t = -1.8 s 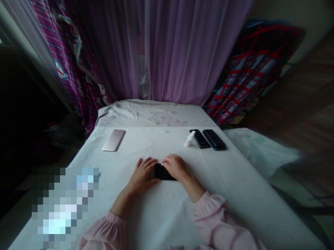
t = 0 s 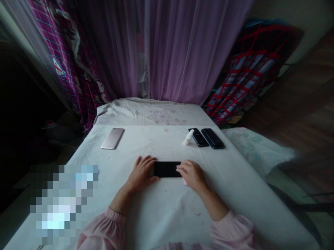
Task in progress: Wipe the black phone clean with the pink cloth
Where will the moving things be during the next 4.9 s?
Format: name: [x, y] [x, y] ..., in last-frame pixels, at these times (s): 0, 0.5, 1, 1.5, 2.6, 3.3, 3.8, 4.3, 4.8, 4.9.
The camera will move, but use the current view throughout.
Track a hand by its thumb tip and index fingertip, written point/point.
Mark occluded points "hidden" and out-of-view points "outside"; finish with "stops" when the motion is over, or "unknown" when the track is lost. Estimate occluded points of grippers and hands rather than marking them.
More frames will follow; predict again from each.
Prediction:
pink cloth: [181, 173] [182, 174] [184, 174] [182, 168] [159, 164] [161, 173] [161, 167] [180, 178] [179, 164] [180, 166]
right hand: [179, 168]/[176, 169] [179, 169]/[176, 169] [181, 170]/[178, 171] [179, 164]/[177, 165] [158, 163]/[156, 164] [159, 172]/[157, 173] [159, 166]/[158, 167] [176, 174]/[173, 175] [177, 161]/[175, 163] [177, 163]/[175, 165]

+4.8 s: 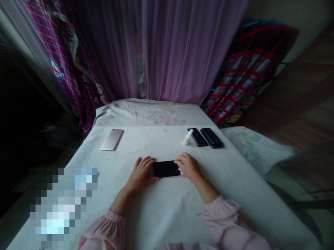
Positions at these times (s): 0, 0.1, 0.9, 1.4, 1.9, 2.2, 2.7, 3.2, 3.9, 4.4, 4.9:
pink cloth: [179, 165] [180, 166] [167, 172] [182, 176] [161, 174] [181, 172] [181, 172] [164, 165] [160, 171] [165, 178] [181, 171]
right hand: [176, 161]/[175, 163] [177, 164]/[175, 165] [165, 170]/[163, 171] [177, 172]/[175, 174] [159, 173]/[157, 175] [176, 169]/[174, 170] [177, 168]/[175, 169] [162, 163]/[160, 164] [159, 169]/[157, 172] [162, 175]/[159, 178] [178, 167]/[176, 169]

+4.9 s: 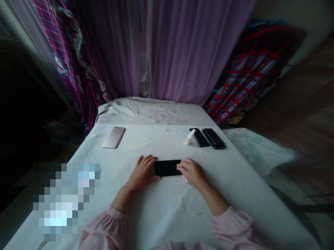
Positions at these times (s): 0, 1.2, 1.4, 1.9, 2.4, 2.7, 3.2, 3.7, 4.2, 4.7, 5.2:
pink cloth: [182, 170] [171, 168] [173, 163] [173, 171] [168, 167] [171, 167] [179, 162] [174, 162] [181, 159] [167, 161] [181, 160]
left hand: [158, 178]/[159, 160] [158, 178]/[158, 160] [158, 178]/[158, 160] [159, 179]/[158, 160] [158, 178]/[157, 160] [159, 178]/[156, 161] [160, 177]/[157, 160] [162, 179]/[159, 161] stops
right hand: [179, 167]/[177, 168] [169, 167]/[167, 168] [169, 160]/[167, 161] [178, 154]/[174, 154] [168, 174]/[164, 172] [176, 166]/[170, 164] [186, 161]/[181, 157] [179, 165]/[173, 159] [183, 162]/[178, 158] [168, 164]/[163, 160] [182, 163]/[177, 158]

